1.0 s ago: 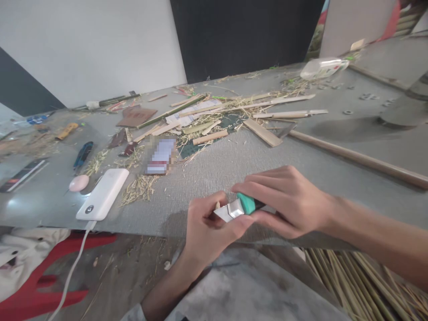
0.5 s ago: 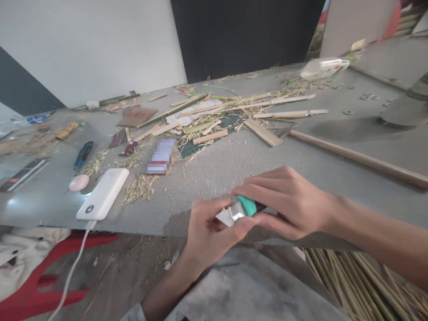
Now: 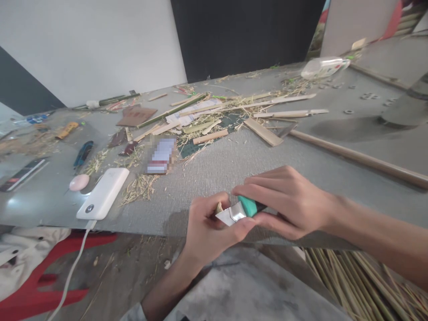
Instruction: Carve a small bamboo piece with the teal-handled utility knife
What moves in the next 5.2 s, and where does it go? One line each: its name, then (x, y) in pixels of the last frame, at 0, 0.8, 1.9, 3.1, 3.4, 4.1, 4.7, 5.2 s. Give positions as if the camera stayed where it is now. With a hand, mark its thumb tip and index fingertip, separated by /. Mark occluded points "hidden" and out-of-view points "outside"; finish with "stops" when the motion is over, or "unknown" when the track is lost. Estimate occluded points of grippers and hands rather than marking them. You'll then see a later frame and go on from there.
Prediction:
teal-handled utility knife: (246, 207) (245, 205) (250, 170) (248, 170) (246, 170) (241, 176) (253, 155) (246, 181)
small bamboo piece: (219, 209) (220, 208) (212, 196) (220, 193) (216, 193) (214, 180) (215, 180) (221, 180)
left hand: (256, 216)/(218, 223) (252, 213)/(221, 228) (209, 182)/(220, 191) (222, 193)/(223, 184) (221, 182)/(227, 184) (218, 181)/(219, 184) (220, 181)/(219, 188) (223, 185)/(235, 193)
right hand: (253, 225)/(239, 205) (251, 222)/(242, 202) (247, 179)/(251, 177) (246, 179)/(249, 177) (241, 179)/(246, 176) (241, 183)/(245, 178) (251, 162)/(256, 159) (244, 190)/(244, 180)

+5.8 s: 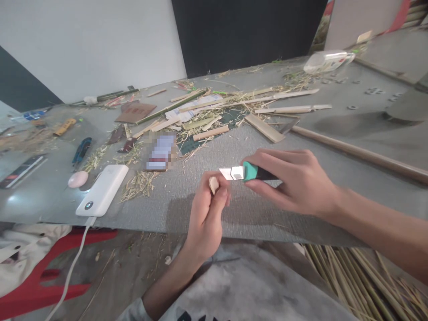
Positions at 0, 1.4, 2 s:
teal-handled utility knife: (249, 172) (239, 192) (239, 189)
small bamboo piece: (214, 185) (217, 184) (216, 198)
left hand: (225, 186)/(228, 194) (234, 193)/(230, 206) (228, 191)/(224, 210)
right hand: (247, 183)/(248, 174) (236, 207)/(242, 199) (236, 204)/(246, 197)

